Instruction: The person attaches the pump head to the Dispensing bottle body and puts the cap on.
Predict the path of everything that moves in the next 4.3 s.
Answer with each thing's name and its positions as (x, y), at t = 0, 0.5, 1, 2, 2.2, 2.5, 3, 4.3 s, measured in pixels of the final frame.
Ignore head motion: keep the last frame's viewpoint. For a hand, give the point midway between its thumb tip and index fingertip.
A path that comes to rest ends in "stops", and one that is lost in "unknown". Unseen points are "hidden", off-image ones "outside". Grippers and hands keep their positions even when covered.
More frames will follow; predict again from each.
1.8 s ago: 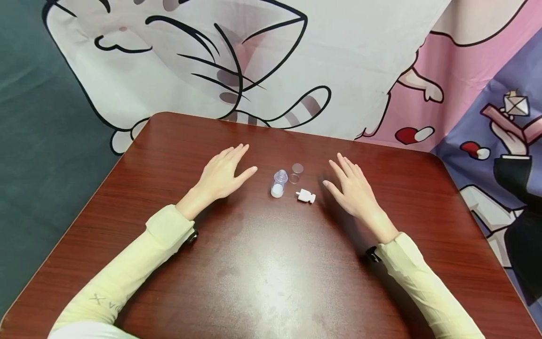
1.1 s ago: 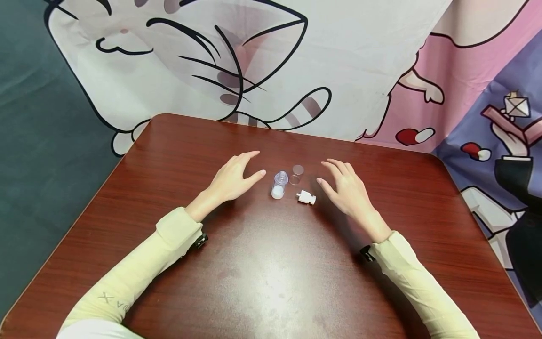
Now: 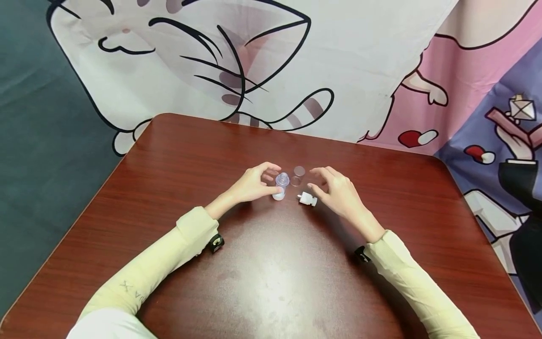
right hand: (310, 179) (306, 184) (302, 190) (302, 199) (302, 201) (302, 200) (303, 200) (302, 195)

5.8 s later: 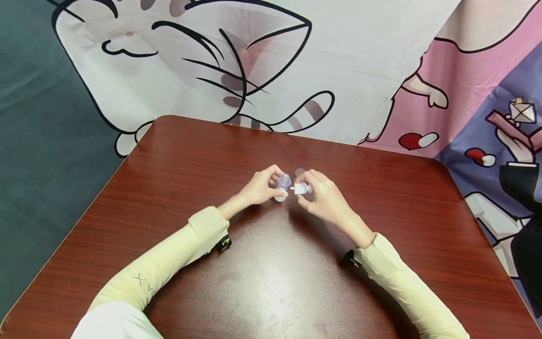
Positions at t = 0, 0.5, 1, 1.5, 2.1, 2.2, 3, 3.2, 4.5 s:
white pump head: (302, 188) (302, 187) (301, 183) (298, 180) (296, 178) (296, 178) (293, 177) stops
right hand: (299, 190) (299, 189) (298, 184) (295, 181) (293, 180) (293, 180) (291, 178) (292, 177) (288, 175)

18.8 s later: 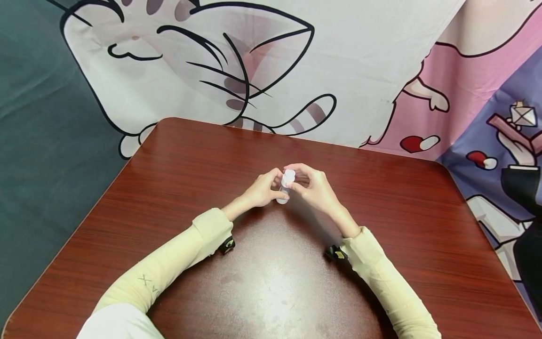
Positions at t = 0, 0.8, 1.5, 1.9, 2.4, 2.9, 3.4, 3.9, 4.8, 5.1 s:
right hand: (286, 178) (286, 177) (286, 178) (285, 178) (285, 178) (285, 178) (285, 178) (289, 177) (297, 175) (298, 174)

